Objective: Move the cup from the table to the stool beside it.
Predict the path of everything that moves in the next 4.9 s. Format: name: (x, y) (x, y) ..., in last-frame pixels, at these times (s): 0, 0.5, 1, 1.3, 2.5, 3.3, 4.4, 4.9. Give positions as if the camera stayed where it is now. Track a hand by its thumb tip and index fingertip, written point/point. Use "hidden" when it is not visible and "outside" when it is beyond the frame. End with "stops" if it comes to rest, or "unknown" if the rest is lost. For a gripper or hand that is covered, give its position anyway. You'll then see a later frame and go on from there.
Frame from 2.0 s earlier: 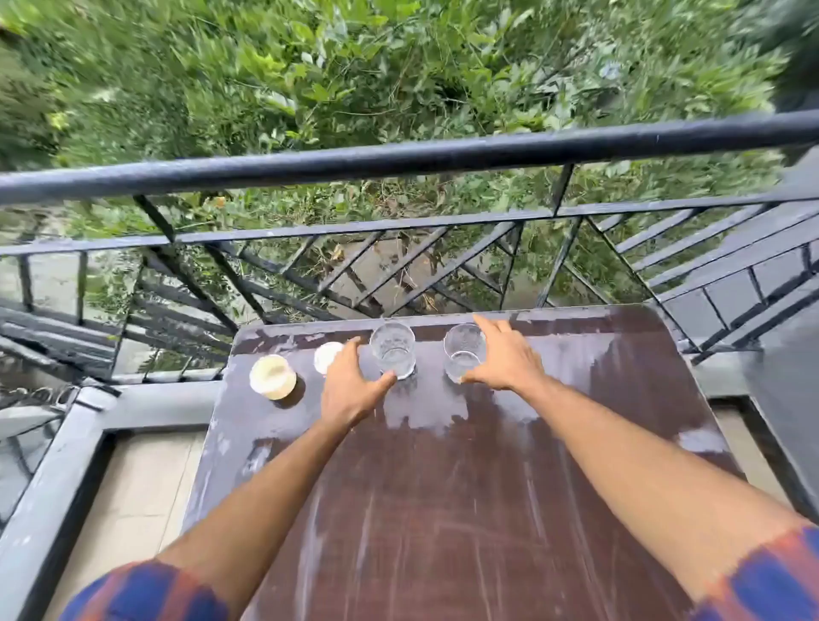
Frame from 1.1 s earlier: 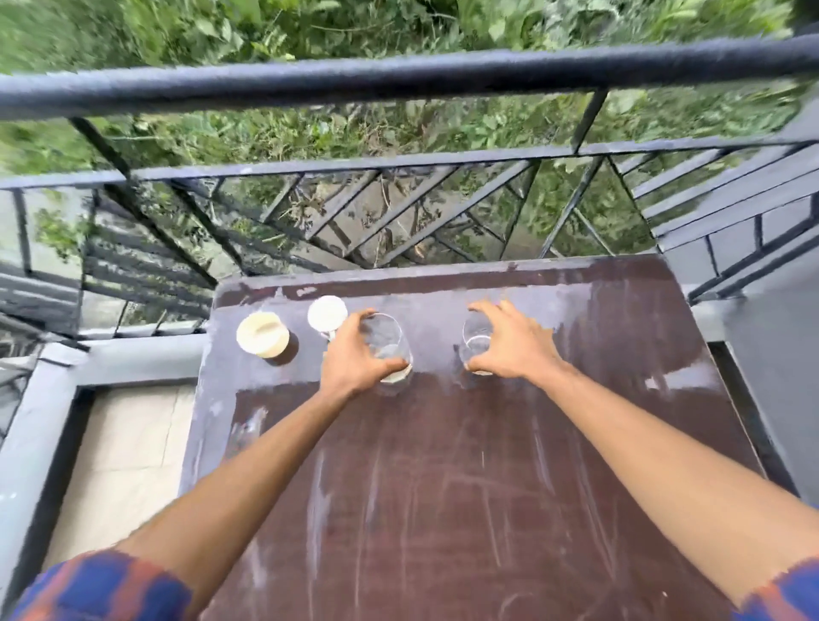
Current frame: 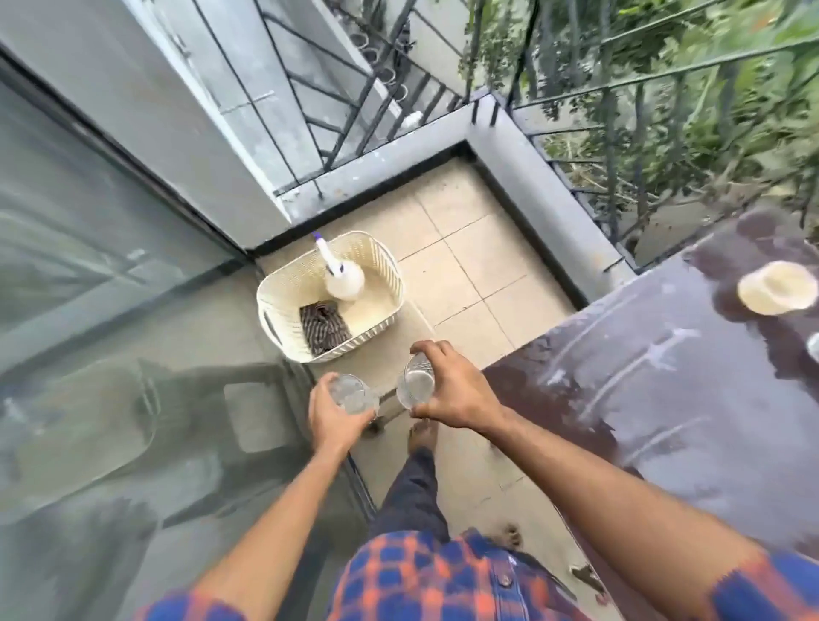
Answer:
clear drinking glass: (352, 394) (334, 386) (339, 386) (331, 387) stops
clear drinking glass: (417, 382) (374, 364) (358, 360) stops
cream cup: (777, 288) (777, 288) (777, 288) (777, 288) (777, 288) (766, 291) (413, 370) (369, 388)
small white mug: (813, 347) (813, 347) (813, 347) (813, 347) (813, 347) outside (525, 357) (417, 372)
left hand: (378, 408)/(342, 378) (357, 395)/(324, 374) (361, 396)/(322, 368) (360, 393)/(315, 370) (769, 350)/(743, 312) (761, 314)/(801, 271) (434, 389)/(411, 341) (380, 406)/(358, 367)
right hand: (406, 417)/(412, 349) (386, 390)/(375, 348) (380, 384)/(363, 346) (375, 384)/(365, 340) (808, 412)/outside (808, 343)/outside (505, 370)/(525, 337) (412, 389)/(415, 356)

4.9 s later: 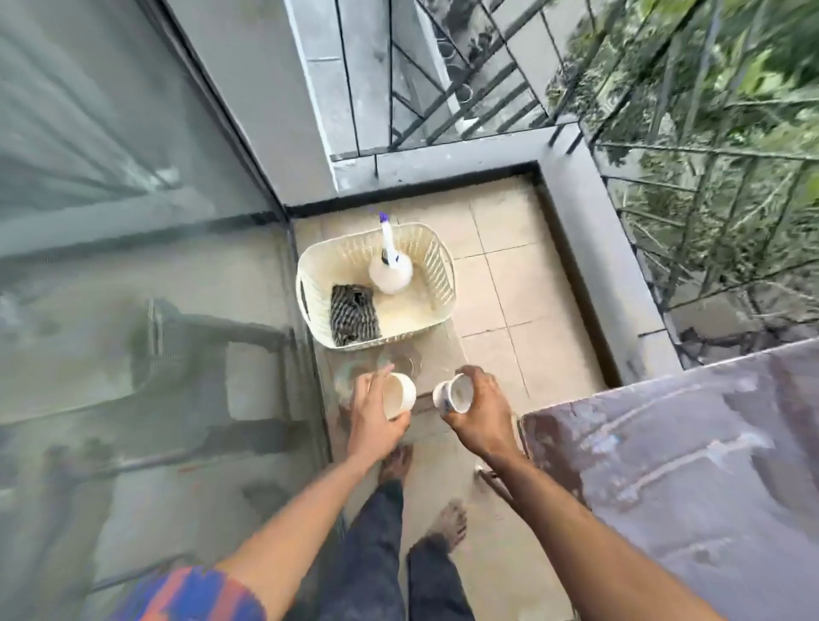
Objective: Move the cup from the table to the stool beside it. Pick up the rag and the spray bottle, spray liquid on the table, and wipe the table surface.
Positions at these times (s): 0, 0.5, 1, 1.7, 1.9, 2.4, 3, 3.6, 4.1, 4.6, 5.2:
cream cup: (397, 394) (404, 366) stops
small white mug: (454, 394) (443, 354) (429, 352) stops
dark checkered rag: (353, 314) (353, 314) (353, 314) (353, 314) (353, 314) (361, 312) (357, 331) (372, 264) (550, 312) (684, 429) (649, 384)
white spray bottle with blue nozzle: (390, 262) (390, 262) (390, 262) (390, 262) (390, 262) (390, 262) (388, 269) (453, 230) (790, 547) outside (749, 591)
left hand: (405, 418)/(392, 370) (415, 384)/(399, 344) (412, 384)/(397, 348) (385, 382)/(389, 373) (380, 364)/(383, 353) (347, 310)/(344, 283) (349, 309)/(358, 291) (357, 254)/(368, 252) (552, 304)/(564, 305) (696, 484)/(713, 451) (666, 399)/(695, 369)
right hand: (445, 412)/(457, 376) (440, 372)/(446, 342) (429, 370)/(430, 342) (467, 375)/(463, 365) (466, 355)/(460, 348) (420, 279)/(406, 237) (378, 284)/(389, 249) (451, 211)/(456, 220) outside outside outside/(794, 522)

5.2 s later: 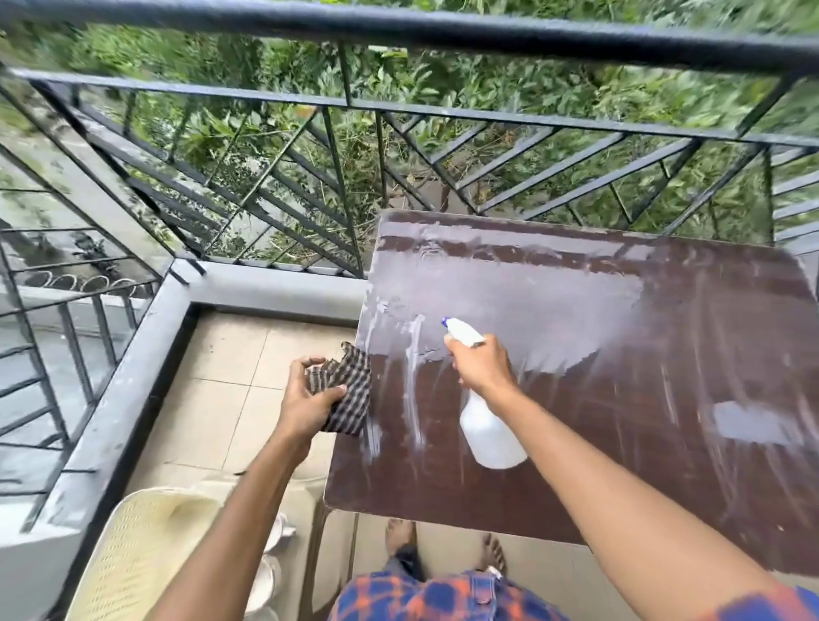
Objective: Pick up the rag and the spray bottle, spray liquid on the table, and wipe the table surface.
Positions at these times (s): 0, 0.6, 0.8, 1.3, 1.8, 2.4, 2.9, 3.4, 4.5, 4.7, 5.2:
dark checkered rag: (342, 388) (342, 369) (350, 363) (367, 342) (369, 333) (400, 328) (380, 355) (332, 424) (336, 477) (350, 485) (377, 524)
white spray bottle with blue nozzle: (485, 410) (472, 350) (480, 340) (483, 343) (455, 335) (558, 354) (483, 398) (479, 446) (557, 536) (495, 569) (591, 614)
left hand: (345, 395)/(330, 366) (335, 367)/(349, 356) (375, 377)/(346, 346) (358, 348)/(359, 328) (368, 343)/(369, 319) (396, 338)/(402, 315) (371, 363)/(380, 343) (323, 432)/(331, 406) (325, 487)/(336, 457) (338, 494)/(349, 462) (367, 534)/(375, 500)
right hand: (446, 336)/(450, 360) (435, 283)/(446, 296) (434, 277)/(446, 287) (439, 273)/(453, 288) (420, 265)/(432, 285) (544, 276)/(556, 297) (435, 325)/(453, 343) (439, 370)/(452, 388) (509, 441)/(522, 469) (419, 495)/(439, 521) (528, 509)/(550, 558)

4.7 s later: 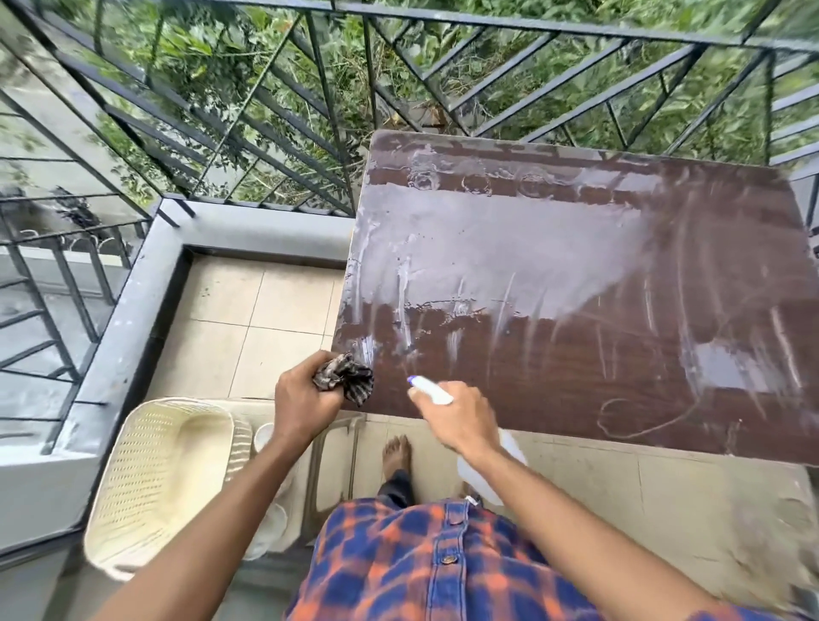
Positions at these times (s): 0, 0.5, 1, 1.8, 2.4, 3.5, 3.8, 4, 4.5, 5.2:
dark checkered rag: (346, 378) (369, 408) (407, 416) (374, 378) (364, 349) (409, 307) (427, 324) (426, 400) (483, 281) (526, 299)
white spray bottle with blue nozzle: (480, 451) (566, 484) (596, 512) (520, 473) (478, 443) (490, 434) (510, 444) (527, 451) (580, 462) (620, 459)
left hand: (335, 388)/(344, 361) (362, 420)/(370, 393) (398, 428)/(406, 403) (406, 401)/(376, 366) (383, 362)/(376, 335) (421, 325)/(429, 302) (439, 347)/(447, 322) (438, 437)/(452, 408) (500, 300)/(501, 281) (551, 314)/(546, 293)
right hand: (410, 389)/(429, 413) (511, 400)/(530, 441) (547, 417)/(562, 458) (472, 402)/(498, 433) (430, 374)/(451, 402) (451, 366)/(456, 389) (482, 373)/(482, 393) (493, 378)/(495, 397) (538, 394)/(545, 411) (584, 390)/(582, 410)

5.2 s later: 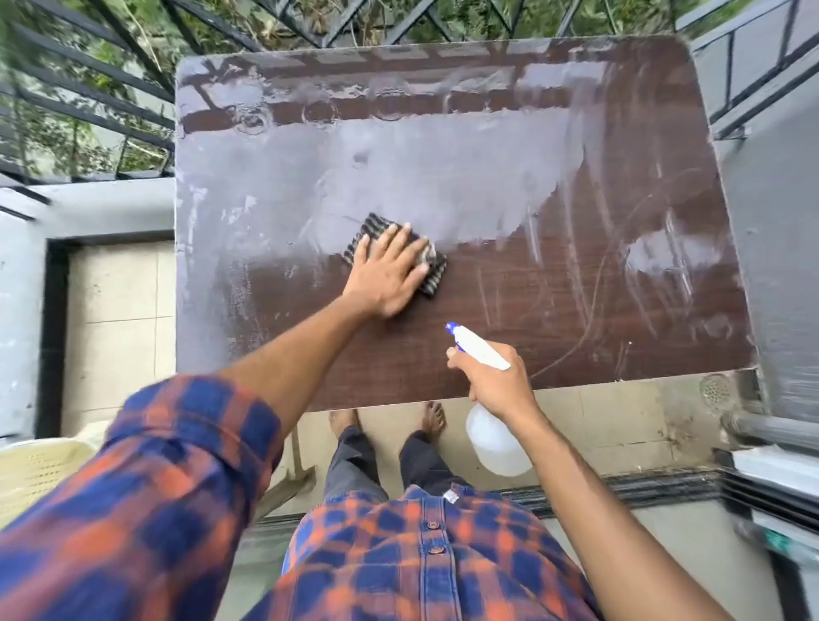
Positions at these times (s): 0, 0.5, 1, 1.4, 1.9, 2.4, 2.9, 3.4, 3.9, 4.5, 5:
dark checkered rag: (394, 253) (378, 364) (326, 370) (209, 400) (414, 360) (252, 382) (398, 325) (269, 295) (360, 335) (205, 312) (195, 227)
white spray bottle with blue nozzle: (494, 420) (473, 423) (412, 415) (402, 430) (482, 422) (439, 406) (469, 407) (460, 394) (417, 391) (329, 386) (344, 318)
left hand: (422, 267)/(420, 241) (413, 399)/(409, 368) (358, 391)/(351, 356) (243, 400)/(224, 375) (448, 395)/(450, 361) (276, 407)/(279, 368) (426, 356)/(434, 326) (285, 309)/(285, 277) (374, 362)/(392, 336) (240, 327)/(221, 300) (224, 238)/(191, 204)
right hand: (451, 353)/(459, 370) (427, 355)/(434, 371) (358, 355)/(375, 369) (348, 366)/(362, 383) (448, 340)/(450, 347) (405, 332)/(407, 349) (442, 330)/(442, 349) (441, 320)/(442, 337) (394, 317)/(396, 335) (285, 317)/(304, 334) (288, 256)/(313, 275)

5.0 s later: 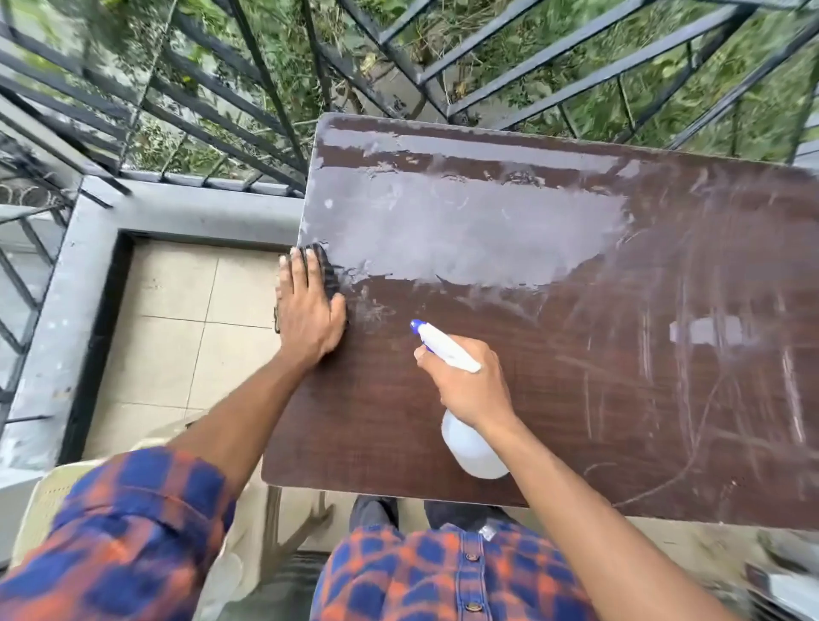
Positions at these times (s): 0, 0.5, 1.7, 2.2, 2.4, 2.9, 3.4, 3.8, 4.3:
dark checkered rag: (310, 282) (538, 291) (558, 336) (335, 329) (324, 362) (500, 428) (286, 426) (446, 454) (520, 418)
white spray bottle with blue nozzle: (471, 425) (581, 431) (614, 476) (520, 494) (511, 522) (539, 584) (476, 555) (572, 585) (636, 523)
left hand: (337, 298)/(309, 257) (556, 338)/(562, 292) (566, 379)/(582, 336) (360, 346)/(334, 309) (368, 373)/(326, 348) (486, 477)/(523, 432) (324, 455)/(297, 412) (481, 500)/(460, 444) (546, 460)/(540, 414)
right hand: (423, 349)/(439, 368) (544, 349)/(548, 363) (613, 384)/(608, 393) (505, 400)/(500, 404) (497, 427)/(492, 432) (552, 488)/(547, 487) (460, 457)/(454, 472) (550, 479)/(545, 494) (599, 424)/(598, 428)

